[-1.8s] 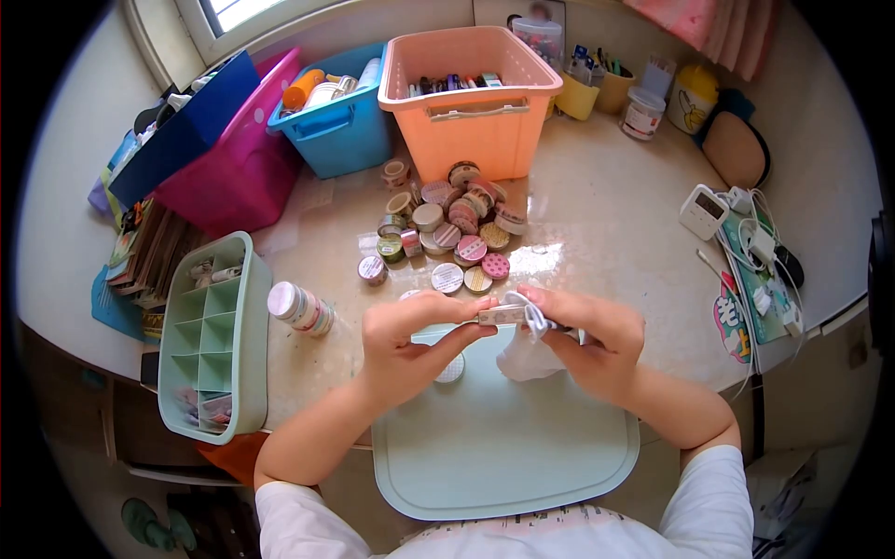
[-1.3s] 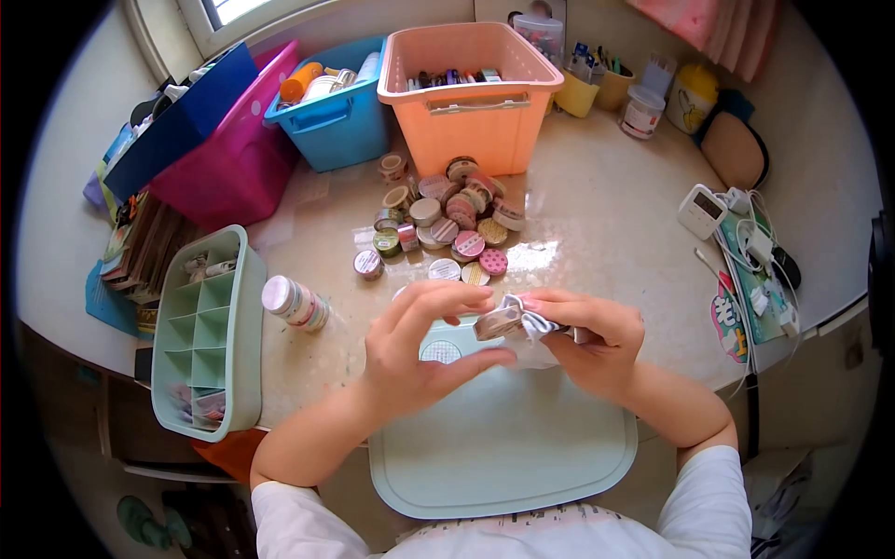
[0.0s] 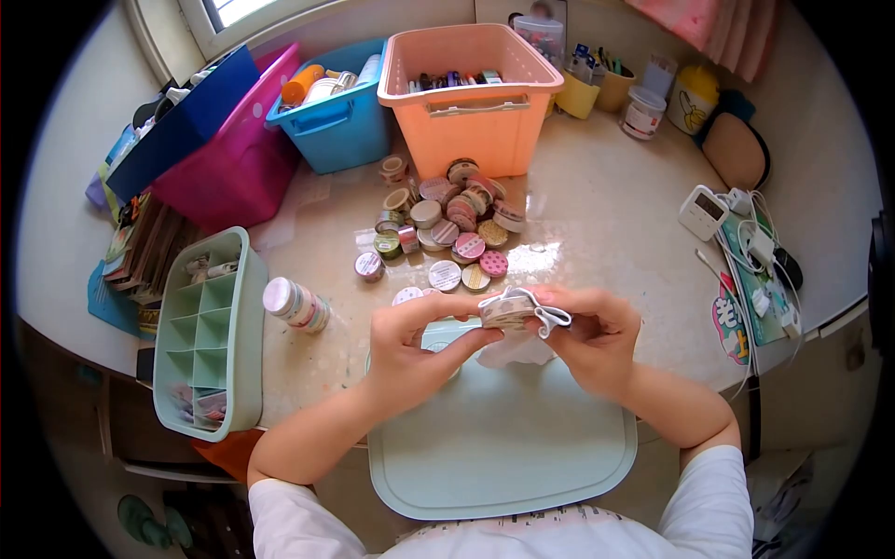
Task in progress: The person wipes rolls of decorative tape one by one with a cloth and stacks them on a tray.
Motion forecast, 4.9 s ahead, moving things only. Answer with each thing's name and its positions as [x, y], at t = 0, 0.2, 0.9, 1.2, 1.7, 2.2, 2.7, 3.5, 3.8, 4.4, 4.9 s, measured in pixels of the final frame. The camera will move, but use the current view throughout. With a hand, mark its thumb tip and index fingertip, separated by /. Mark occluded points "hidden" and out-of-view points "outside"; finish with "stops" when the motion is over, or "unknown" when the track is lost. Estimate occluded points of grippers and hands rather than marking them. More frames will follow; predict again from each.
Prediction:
white cloth: [520, 328] [512, 330] [507, 340] [520, 333] [527, 333] [524, 332] [523, 329] [575, 297] [582, 291] [570, 301] [545, 230]
beige patterned tape roll: [505, 313] [498, 310] [491, 312] [500, 317] [506, 314] [507, 314] [495, 319] [437, 362] stops
left hand: [492, 339]/[488, 306] [475, 327]/[478, 297] [477, 332]/[489, 314] [488, 333]/[481, 309] [488, 334]/[488, 310] [487, 332]/[483, 308] [484, 340]/[484, 301] [440, 387]/[455, 325] [437, 387]/[459, 342] [442, 305]/[435, 273] [379, 271]/[364, 219]
right hand: [536, 334]/[537, 302] [532, 327]/[525, 300] [529, 323]/[512, 310] [538, 329]/[532, 302] [538, 321]/[530, 295] [540, 321]/[529, 300] [523, 311]/[517, 296] [572, 251]/[568, 241] [584, 236]/[578, 227] [520, 236]/[519, 208] [541, 233]/[535, 201]

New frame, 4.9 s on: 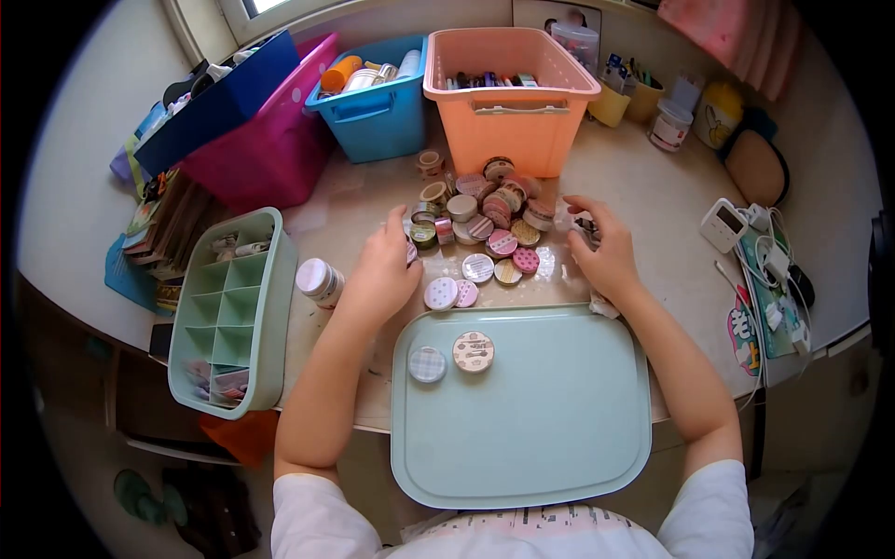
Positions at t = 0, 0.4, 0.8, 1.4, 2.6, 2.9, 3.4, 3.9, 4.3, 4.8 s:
white cloth: [576, 231] [567, 264] [550, 314] [536, 302] [561, 285] [515, 297] [521, 309] [540, 301] [531, 304] [532, 306]
purple-rimmed tape roll with white label: [408, 250] [493, 272] [520, 297] [507, 294] [511, 285] [507, 283] [513, 291] [524, 294] [525, 306] [523, 302]
left hand: [413, 260]/[401, 208] [509, 295]/[488, 215] [525, 322]/[524, 263] [509, 318]/[510, 272] [508, 310]/[499, 262] [503, 314]/[499, 270] [507, 313]/[507, 274] [512, 315]/[525, 268] [522, 330]/[524, 291] [520, 323]/[513, 293]
right hand: [573, 234]/[568, 202] [568, 248]/[567, 224] [530, 308]/[524, 274] [544, 319]/[519, 297] [582, 262]/[577, 237] [539, 339]/[528, 323] [555, 317]/[544, 316] [547, 301]/[541, 270] [547, 318]/[538, 296] [543, 320]/[540, 293]

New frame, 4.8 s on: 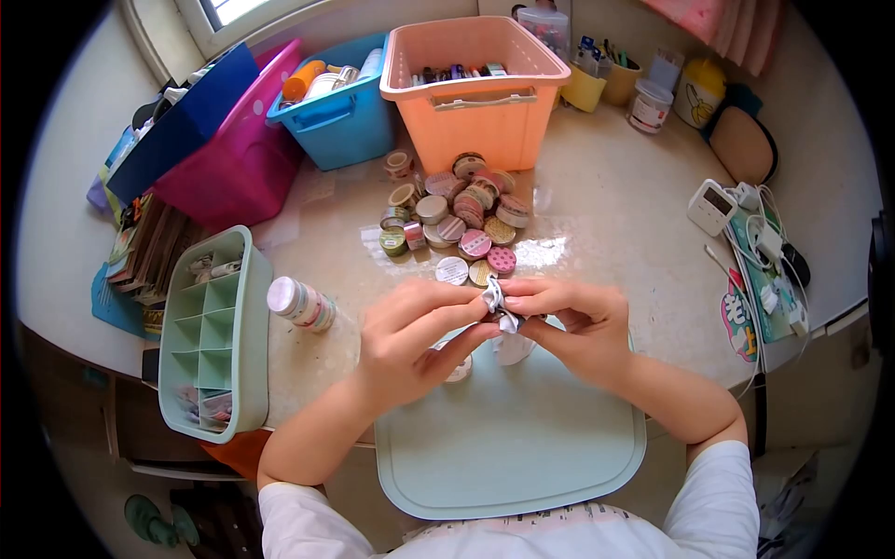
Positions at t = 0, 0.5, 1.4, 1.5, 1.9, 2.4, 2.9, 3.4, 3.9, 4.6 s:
white cloth: [503, 314] [519, 299] [504, 308] [514, 300] [507, 307] [505, 310] [502, 310] [507, 312] [505, 316] [611, 268]
purple-rimmed tape roll with white label: [494, 312] [503, 298] [493, 302] [499, 301] [492, 299] [493, 306] [491, 304] [496, 307] [490, 311] [514, 360]
left hand: [493, 333]/[480, 303] [495, 336]/[483, 296] [486, 329]/[482, 283] [505, 330]/[487, 270] [483, 323]/[479, 278] [487, 324]/[482, 287] [479, 325]/[478, 286] [491, 328]/[488, 281] [491, 330]/[486, 291] [515, 360]/[510, 342]
right hand: [518, 328]/[510, 301] [531, 314]/[530, 286] [520, 326]/[508, 301] [524, 322]/[518, 291] [523, 321]/[514, 288] [524, 324]/[515, 296] [524, 321]/[510, 298] [527, 323]/[520, 298] [526, 327]/[514, 310] [630, 192]/[619, 178]

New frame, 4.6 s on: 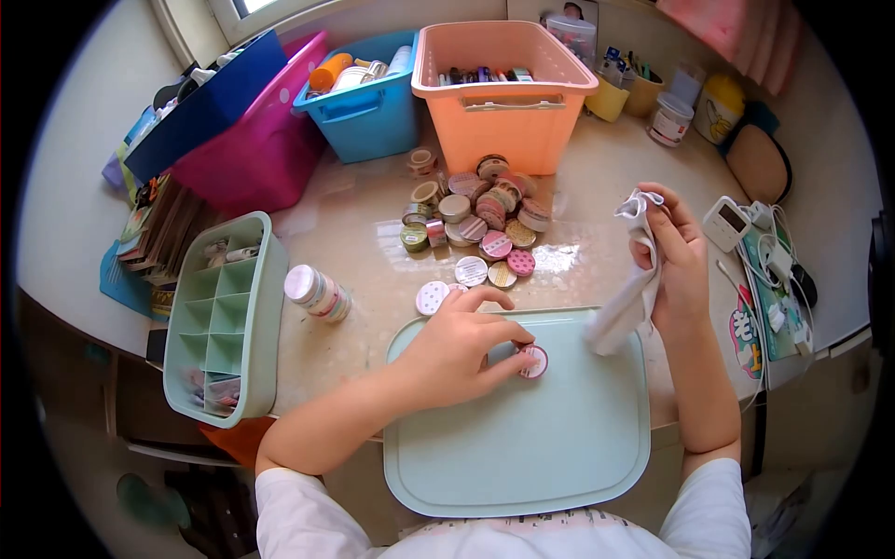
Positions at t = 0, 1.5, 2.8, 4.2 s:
white cloth: [629, 277] [505, 311] [531, 290] [542, 306]
green tape roll: [414, 238] [489, 326] [523, 306] [527, 305]
left hand: [531, 361]/[527, 343] [505, 333]/[497, 288] [503, 329]/[503, 280] [526, 335]/[512, 280]
right hand: [652, 203]/[642, 189] [523, 353]/[503, 342] [570, 299]/[539, 286] [541, 325]/[537, 294]

